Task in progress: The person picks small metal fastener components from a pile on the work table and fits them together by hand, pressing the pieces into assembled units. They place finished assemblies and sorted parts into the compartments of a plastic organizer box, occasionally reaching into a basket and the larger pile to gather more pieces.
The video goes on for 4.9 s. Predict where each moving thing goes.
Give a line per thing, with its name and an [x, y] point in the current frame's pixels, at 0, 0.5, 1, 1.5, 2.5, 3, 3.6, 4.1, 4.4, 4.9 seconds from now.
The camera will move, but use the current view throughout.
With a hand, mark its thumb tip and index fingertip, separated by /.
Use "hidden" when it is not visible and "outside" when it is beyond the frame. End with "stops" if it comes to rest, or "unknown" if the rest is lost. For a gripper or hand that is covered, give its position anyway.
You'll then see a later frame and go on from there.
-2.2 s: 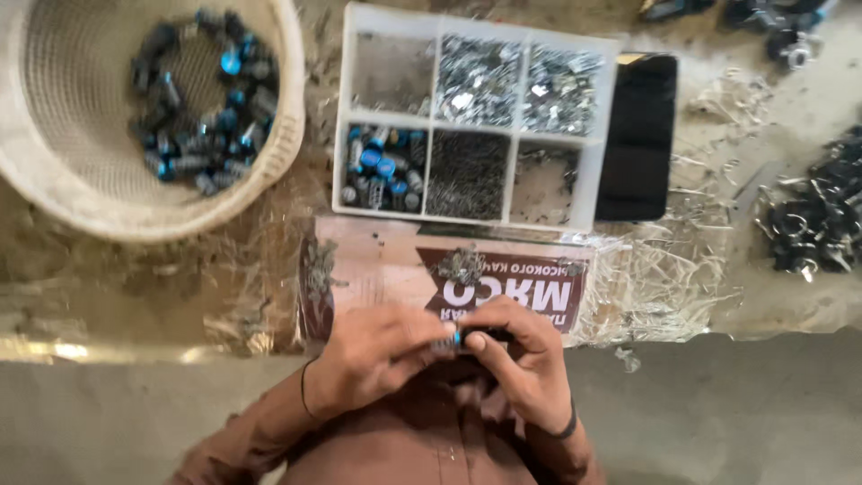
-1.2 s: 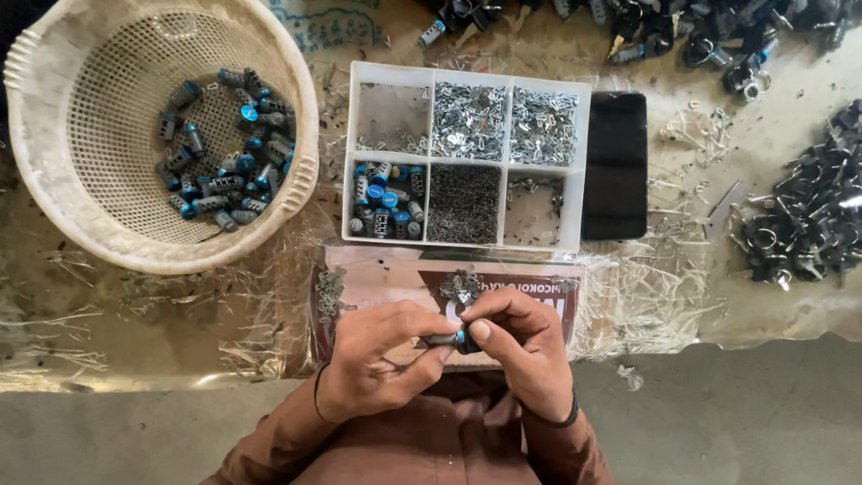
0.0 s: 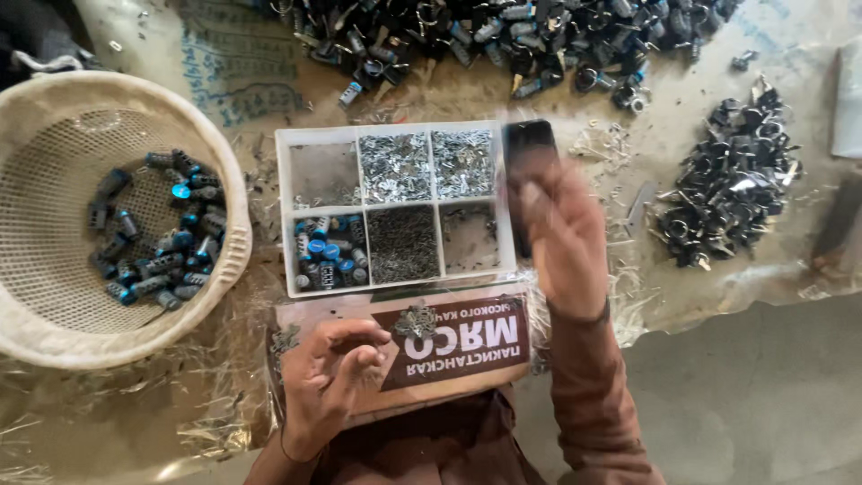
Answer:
grey lock cylinder with blue cap: hidden hidden hidden hidden hidden hidden hidden hidden [438, 366] [411, 323]
left hand: [368, 349]/[370, 329] [390, 335]/[381, 313] [389, 326]/[381, 309] [386, 315]/[379, 302] [400, 322]/[396, 304] [398, 338]/[388, 324] [330, 305]/[330, 282] [335, 273]/[330, 252] [438, 383]/[431, 352] [441, 373]/[439, 338]
right hand: [521, 222]/[514, 183] [642, 176]/[664, 156] [596, 127]/[631, 79] [636, 71]/[643, 58] [753, 134]/[785, 106] [722, 139]/[724, 146] [523, 346]/[523, 337] [496, 347]/[510, 338] [487, 366]/[490, 335] [461, 352]/[464, 334]

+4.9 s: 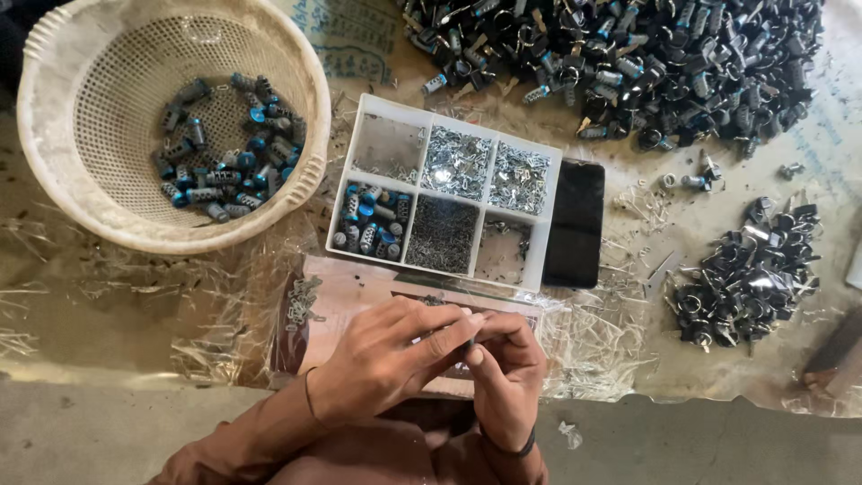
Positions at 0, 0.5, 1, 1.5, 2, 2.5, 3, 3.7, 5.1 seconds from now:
grey lock cylinder with blue cap: [449, 300] [435, 256] [429, 228] [424, 229] [425, 233] [429, 229] [426, 233] stops
left hand: [459, 358]/[474, 321] [440, 275]/[440, 217] [426, 247]/[432, 202] [423, 247]/[422, 209] [422, 248]/[421, 210] [422, 251]/[420, 213] [422, 251]/[418, 213] [421, 249]/[419, 213] [426, 254]/[422, 215]
right hand: [476, 347]/[481, 332] [477, 256]/[492, 231] [453, 223]/[457, 214] [443, 242]/[447, 230] [448, 244]/[447, 238] [453, 236]/[450, 228] [451, 228]/[452, 233] [438, 231]/[443, 227] [444, 233]/[449, 229]

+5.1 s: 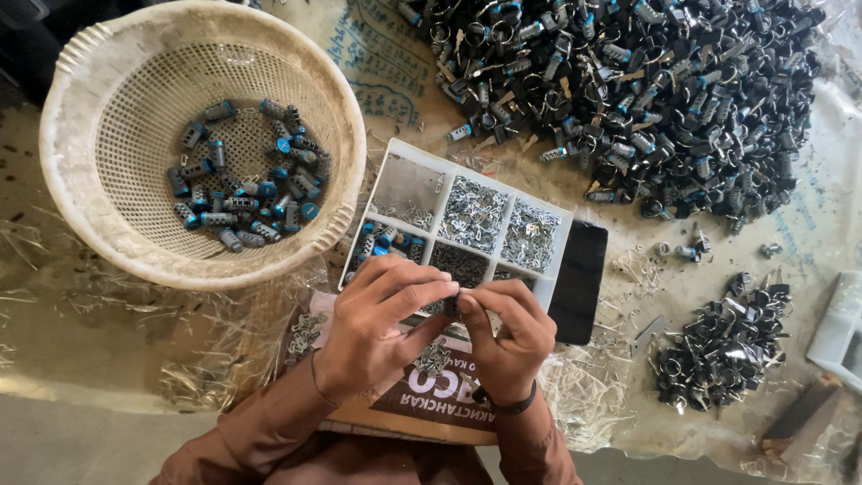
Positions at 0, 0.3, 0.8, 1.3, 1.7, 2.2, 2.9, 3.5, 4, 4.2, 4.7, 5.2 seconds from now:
right hand: [464, 295]/[469, 292] [455, 300]/[461, 292] [470, 300]/[463, 302] [472, 300]/[467, 303] [461, 309]/[462, 305] [464, 315]/[466, 303] [467, 324]/[468, 314] [462, 267]/[466, 258] [468, 287]/[466, 279] [477, 281]/[471, 278] [458, 289]/[458, 288] [448, 294]/[452, 286]

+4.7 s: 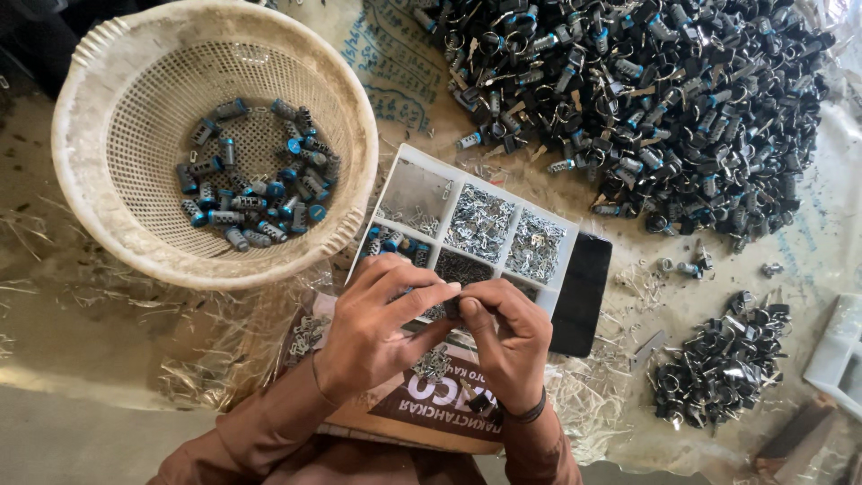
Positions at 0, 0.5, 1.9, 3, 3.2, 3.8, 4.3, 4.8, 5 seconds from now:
grey lock cylinder with blue cap: [453, 309] [447, 311] [447, 309] [447, 293] [447, 294] [447, 295] [450, 299] [468, 333] [485, 378]
left hand: [446, 321]/[454, 285] [442, 321]/[456, 284] [444, 321]/[451, 284] [443, 308]/[446, 272] [444, 307]/[444, 270] [442, 310]/[446, 273] [449, 318]/[448, 278] [469, 346]/[466, 315] [492, 397]/[500, 365]
right hand: [465, 298]/[464, 298] [454, 303]/[458, 296] [461, 307]/[459, 304] [474, 296]/[475, 286] [466, 298]/[462, 291] [465, 299]/[459, 295] [505, 298]/[507, 288] [566, 387]/[543, 370] [544, 439]/[521, 400]

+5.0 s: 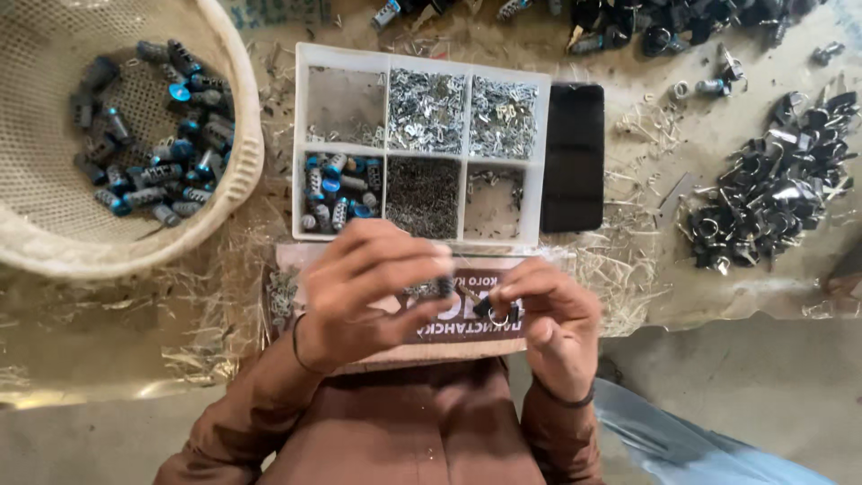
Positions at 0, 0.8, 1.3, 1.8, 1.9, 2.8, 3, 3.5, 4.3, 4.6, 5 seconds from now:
grey lock cylinder with blue cap: [443, 283] [447, 341] [447, 334] [450, 331] [450, 331] [456, 331] [457, 331] [462, 350] [454, 344] [444, 351] [389, 327]
left hand: [460, 301]/[452, 264] [447, 355]/[442, 327] [448, 348]/[446, 315] [449, 341]/[449, 311] [448, 340]/[449, 310] [439, 346]/[442, 313] [454, 340]/[461, 311] [450, 364]/[462, 327] [446, 359]/[460, 322] [437, 363]/[446, 332] [394, 344]/[383, 308]
right hand: [529, 329]/[505, 295] [537, 290]/[546, 274] [533, 281]/[543, 268] [534, 278]/[538, 270] [535, 278]/[539, 271] [546, 322]/[542, 302] [501, 357]/[509, 353] [475, 341]/[488, 341] [467, 340]/[475, 326] [459, 343]/[464, 329] [410, 354]/[442, 306]

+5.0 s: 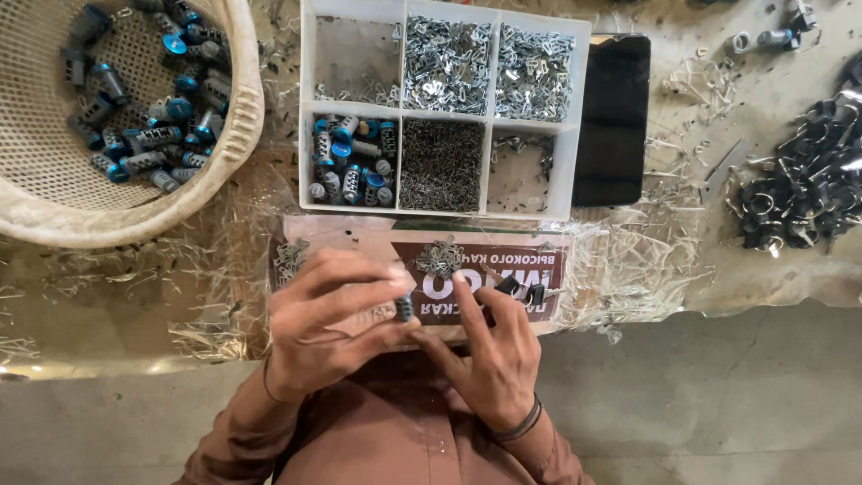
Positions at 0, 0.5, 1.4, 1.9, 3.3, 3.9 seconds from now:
grey lock cylinder with blue cap: [404, 306] [446, 334] [459, 346] [213, 333] [461, 358] [468, 361]
left hand: [409, 324]/[398, 285] [443, 347]/[449, 314] [446, 361]/[460, 324] [235, 346]/[188, 318] [447, 371]/[464, 336] [456, 377]/[474, 343]
right hand: [427, 335]/[462, 285] [483, 343]/[486, 337] [479, 342]/[485, 320] [324, 349]/[321, 301] [474, 355]/[486, 353] [522, 325]/[537, 314]

